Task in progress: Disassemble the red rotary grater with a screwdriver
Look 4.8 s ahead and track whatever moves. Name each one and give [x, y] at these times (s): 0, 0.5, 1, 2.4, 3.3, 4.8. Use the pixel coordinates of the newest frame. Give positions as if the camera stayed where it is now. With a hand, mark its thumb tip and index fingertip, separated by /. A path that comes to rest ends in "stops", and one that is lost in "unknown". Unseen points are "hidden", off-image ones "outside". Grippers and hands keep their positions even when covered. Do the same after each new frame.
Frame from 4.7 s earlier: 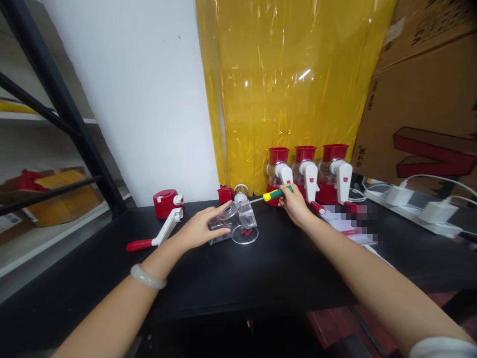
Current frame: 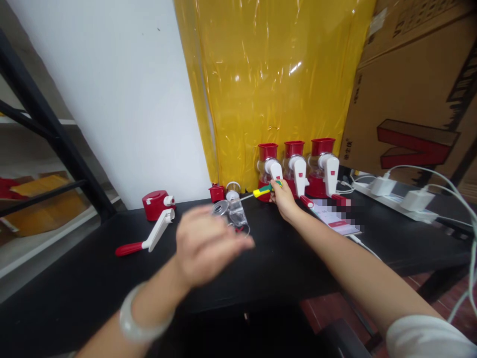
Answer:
left hand: [230, 218]/[231, 214] [211, 209]/[216, 203] [218, 215]/[222, 214] stops

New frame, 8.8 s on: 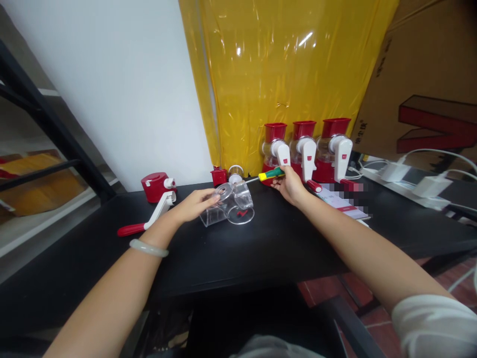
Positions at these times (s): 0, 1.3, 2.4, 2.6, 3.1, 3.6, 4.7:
yellow and green screwdriver: [265, 176] [266, 175] [267, 176] [268, 175] [274, 174] [274, 173] [267, 188]
clear plastic grater housing: [230, 203] [230, 202] [230, 203] [231, 203] [231, 202] [221, 191] [229, 200]
left hand: [221, 197]/[224, 199] [222, 197]/[225, 198] [222, 198]/[226, 197] [222, 198]/[225, 198] [223, 216]/[226, 200] [214, 203]/[213, 193] [224, 212]/[225, 200]
right hand: [279, 163]/[280, 169] [281, 159]/[280, 169] [279, 162]/[282, 168] [282, 162]/[284, 167] [291, 155]/[292, 165] [287, 159]/[289, 163] [268, 172]/[277, 176]

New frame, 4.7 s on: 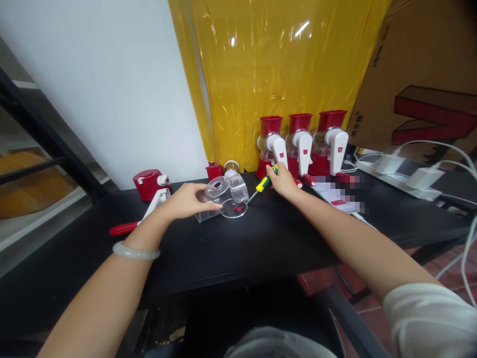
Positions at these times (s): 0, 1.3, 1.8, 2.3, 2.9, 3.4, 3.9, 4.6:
yellow and green screwdriver: [263, 184] [269, 172] [272, 162] [271, 164] [266, 171] [263, 175] [261, 179] [261, 180]
clear plastic grater housing: [224, 197] [226, 196] [226, 184] [226, 187] [227, 194] [224, 198] stops
left hand: [219, 209]/[220, 197] [223, 208]/[222, 194] [219, 200]/[216, 183] [221, 202]/[218, 179] [220, 206]/[220, 193] stops
right hand: [264, 167]/[273, 171] [281, 150]/[284, 158] [296, 144]/[291, 154] [292, 147]/[288, 153] unknown

